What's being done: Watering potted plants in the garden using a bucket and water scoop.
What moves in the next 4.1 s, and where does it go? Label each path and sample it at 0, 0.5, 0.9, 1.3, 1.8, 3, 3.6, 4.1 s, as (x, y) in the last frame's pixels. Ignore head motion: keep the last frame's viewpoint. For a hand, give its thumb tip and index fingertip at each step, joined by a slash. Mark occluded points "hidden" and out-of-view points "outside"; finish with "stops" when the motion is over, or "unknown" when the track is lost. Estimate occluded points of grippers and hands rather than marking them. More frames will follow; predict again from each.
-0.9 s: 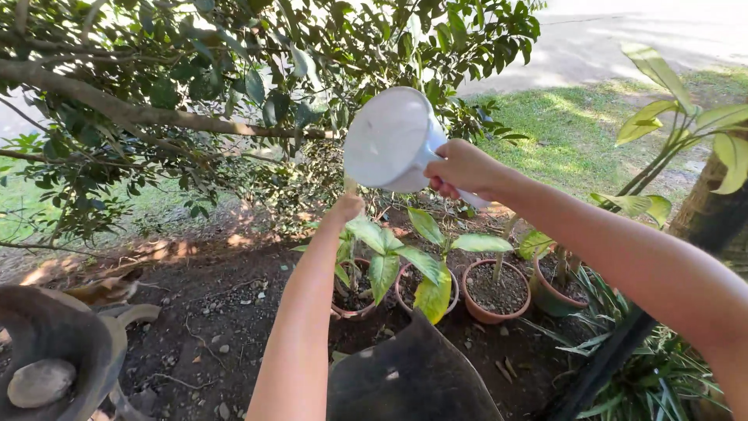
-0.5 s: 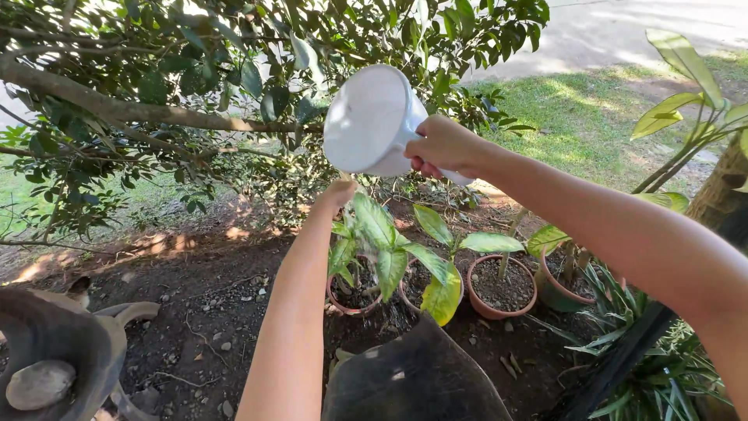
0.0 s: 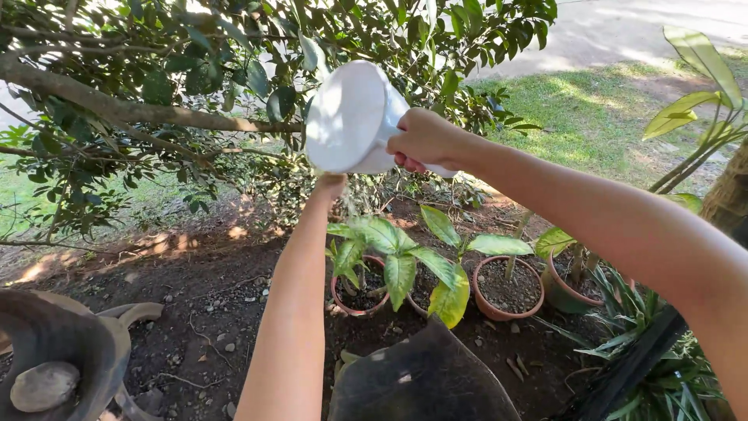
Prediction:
white plastic water scoop: (356, 119) (349, 117) (348, 119) (344, 116) (352, 113) (354, 119) (341, 120) (339, 118)
left hand: (345, 175)/(341, 161) (346, 185)/(348, 180) (344, 180)/(345, 174) (346, 175)/(338, 164) (343, 168)/(346, 178) (356, 165)/(355, 170) (343, 173)/(339, 170) (345, 169)/(351, 181)
right hand: (390, 149)/(396, 154) (379, 148)/(384, 151) (377, 146)/(384, 150) (373, 143)/(380, 149) (383, 140)/(391, 144) (389, 147)/(397, 143) (376, 147)/(386, 142) (374, 145)/(384, 142)

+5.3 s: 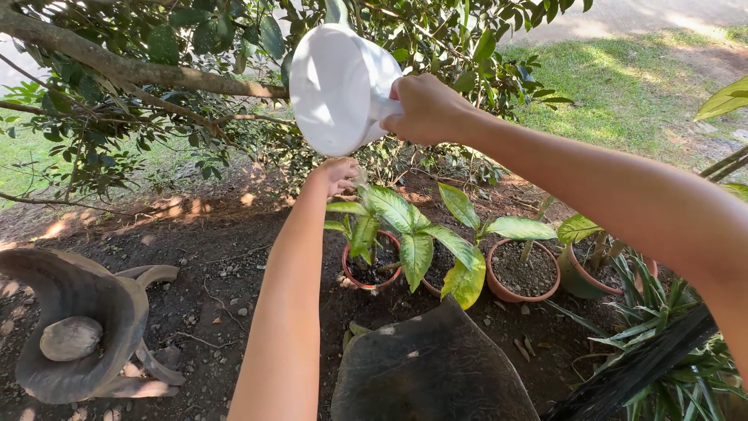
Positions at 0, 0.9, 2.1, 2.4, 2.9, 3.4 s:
white plastic water scoop: (342, 89) (327, 90) (325, 94) (325, 95) (325, 89) (322, 84)
left hand: (355, 160)/(358, 162) (343, 167)/(347, 171) (346, 163)/(339, 158) (346, 161)/(346, 165) (349, 160)/(354, 165) (347, 174)/(350, 175)
right hand: (385, 126)/(396, 116) (372, 128)/(386, 109) (373, 129)/(384, 115) (371, 132)/(383, 114) (371, 127)/(384, 107) (372, 123)/(383, 98)

